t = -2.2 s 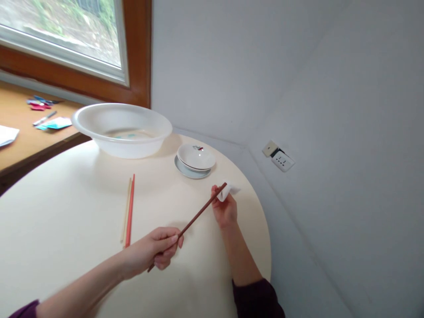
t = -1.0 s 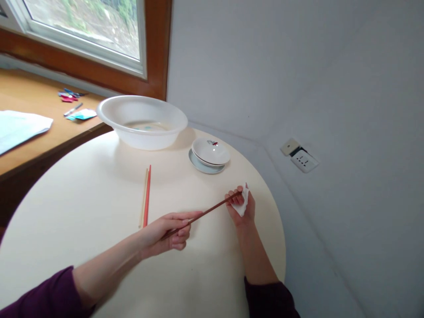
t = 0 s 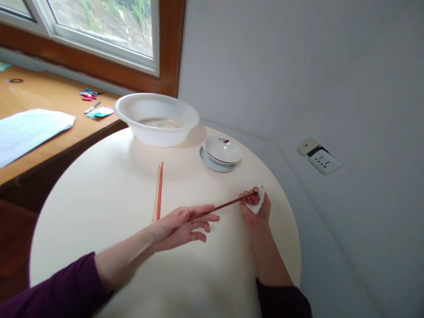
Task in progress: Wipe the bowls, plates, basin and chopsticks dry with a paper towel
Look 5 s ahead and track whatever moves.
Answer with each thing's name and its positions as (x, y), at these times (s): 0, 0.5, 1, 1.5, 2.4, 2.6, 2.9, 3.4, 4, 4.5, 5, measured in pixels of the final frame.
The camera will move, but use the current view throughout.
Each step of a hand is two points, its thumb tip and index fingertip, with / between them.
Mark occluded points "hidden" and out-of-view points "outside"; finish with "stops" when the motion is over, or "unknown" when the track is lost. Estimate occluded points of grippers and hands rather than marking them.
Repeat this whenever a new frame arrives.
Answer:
dark brown chopstick: (219, 208) (216, 207) (217, 199) (217, 198) (212, 190) (211, 188) (213, 187) (202, 187) (188, 221) (258, 190) (250, 200)
white paper towel: (257, 202) (254, 201) (254, 202) (253, 202) (249, 202) (251, 202) (254, 200) (248, 210) (209, 236) (257, 198) (248, 201)
left hand: (190, 213)/(212, 207) (188, 217)/(211, 204) (183, 202)/(205, 196) (179, 197)/(198, 197) (175, 182)/(190, 186) (173, 179)/(186, 183) (172, 180)/(184, 182) (160, 172)/(185, 180) (158, 171)/(167, 200) (176, 183)/(192, 189) (176, 186)/(184, 188)
right hand: (260, 184)/(258, 194) (255, 185)/(254, 193) (255, 185)/(254, 193) (255, 184)/(254, 193) (249, 185)/(249, 190) (251, 187)/(250, 190) (252, 189)/(254, 190) (243, 192)/(237, 193) (195, 239)/(195, 243) (253, 191)/(256, 205) (249, 198)/(250, 203)

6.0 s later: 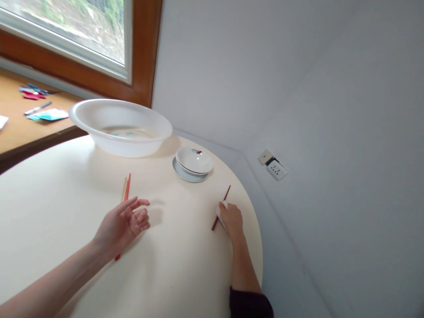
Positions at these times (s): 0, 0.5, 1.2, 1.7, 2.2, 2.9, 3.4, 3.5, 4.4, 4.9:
red chopstick: (127, 191) (127, 191) (127, 191) (127, 191) (127, 191) (127, 191) (127, 191) (127, 191) (127, 191) (111, 227)
white paper towel: (221, 213) (226, 209) (232, 206) (217, 189) (205, 178) (207, 181) (190, 189) (183, 192) (129, 217) (137, 221)
left hand: (140, 201)/(147, 204) (139, 201)/(146, 204) (140, 200)/(145, 204) (138, 198)/(142, 205) (137, 195)/(139, 202) (135, 194)/(136, 202) (133, 194)/(128, 207) (127, 189)/(123, 203) (122, 197)/(123, 197) (128, 199)/(128, 199)
right hand: (221, 203)/(222, 209) (222, 204)/(223, 207) (229, 205)/(226, 202) (210, 175)/(209, 178) (202, 165)/(202, 166) (204, 169)/(201, 171) unknown

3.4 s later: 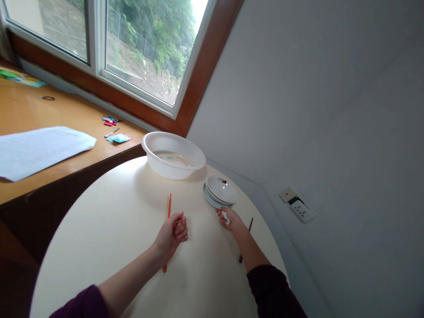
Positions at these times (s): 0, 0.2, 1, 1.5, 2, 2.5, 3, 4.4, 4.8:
red chopstick: (170, 209) (170, 209) (170, 209) (177, 233) (212, 214) (213, 205) (212, 208) (216, 213) (221, 216)
white paper towel: (219, 216) (213, 218) (174, 233) (177, 238) (214, 231) (222, 244) (212, 239) (216, 230) (214, 236)
left hand: (185, 213)/(182, 224) (181, 208)/(178, 219) (168, 213)/(169, 213) (170, 216)/(170, 215) (202, 235)/(195, 248) (205, 239)/(196, 253) (206, 240)/(196, 253) (207, 246)/(201, 259) (209, 244)/(198, 263)

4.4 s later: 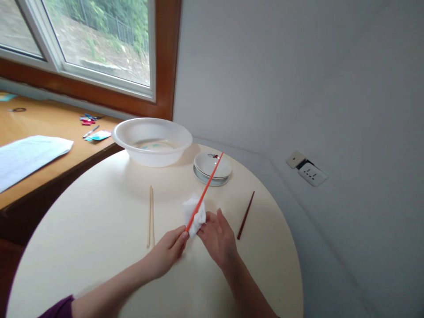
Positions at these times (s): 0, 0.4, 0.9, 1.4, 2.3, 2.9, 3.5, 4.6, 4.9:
red chopstick: (203, 195) (207, 198) (209, 200) (215, 207) (214, 221) (186, 210) (157, 207) (179, 237) (185, 236)
white paper towel: (195, 215) (197, 221) (194, 224) (209, 215) (254, 202) (226, 205) (193, 225) (198, 220) (193, 225)
left hand: (191, 231)/(188, 245) (190, 230)/(181, 251) (189, 233)/(179, 250) (190, 232)/(182, 251) (190, 232)/(190, 244) (159, 206)/(157, 208) (170, 209)/(172, 214) (189, 226)/(187, 243) (191, 229)/(189, 248)
right hand: (215, 209)/(203, 217) (191, 227)/(194, 217) (186, 231)/(186, 228) (200, 219)/(201, 217) (250, 203)/(250, 202) (223, 206)/(223, 203) (192, 226)/(188, 228) (200, 219)/(195, 221) (190, 227)/(190, 231)

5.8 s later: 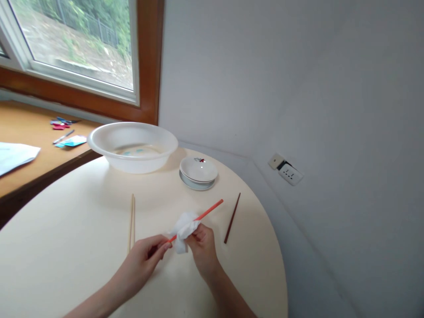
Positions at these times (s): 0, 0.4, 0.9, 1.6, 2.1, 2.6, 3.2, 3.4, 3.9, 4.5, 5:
white paper towel: (185, 230) (202, 216) (217, 211) (224, 210) (224, 211) (228, 215) (230, 208) (235, 208) (224, 221) (226, 222) (227, 227)
left hand: (173, 243)/(168, 258) (171, 245)/(168, 258) (169, 245)/(170, 253) (171, 250)/(167, 267) (169, 246)/(168, 259) (167, 247)/(170, 251) stops
right hand: (179, 232)/(180, 234) (197, 222)/(196, 220) (214, 212)/(213, 206) (222, 210)/(221, 207) (225, 209)/(225, 207) (229, 213)/(228, 214) (227, 212)/(225, 213) (235, 210)/(231, 211) (225, 212)/(224, 218) (217, 214)/(219, 216) (226, 212)/(221, 221)

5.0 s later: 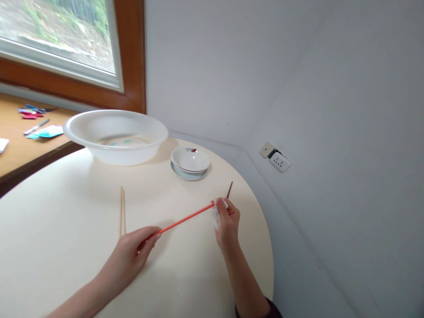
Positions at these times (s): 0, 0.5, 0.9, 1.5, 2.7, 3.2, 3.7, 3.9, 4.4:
red chopstick: (182, 222) (185, 221) (181, 218) (180, 220) (179, 216) (182, 223) (186, 229) (188, 229) (185, 224)
white paper towel: (219, 214) (219, 218) (216, 218) (212, 222) (208, 228) stops
left hand: (159, 236)/(162, 240) (158, 236)/(162, 239) (158, 233)/(156, 247) (164, 234)/(165, 253) (159, 243)/(149, 252) (161, 253)/(148, 255) (163, 256)/(151, 258) (163, 257)/(152, 260) (161, 247)/(153, 260)
right hand: (218, 199)/(214, 208) (221, 198)/(217, 206) (218, 201)/(213, 201) (213, 204)/(207, 208) (207, 211)/(206, 222) stops

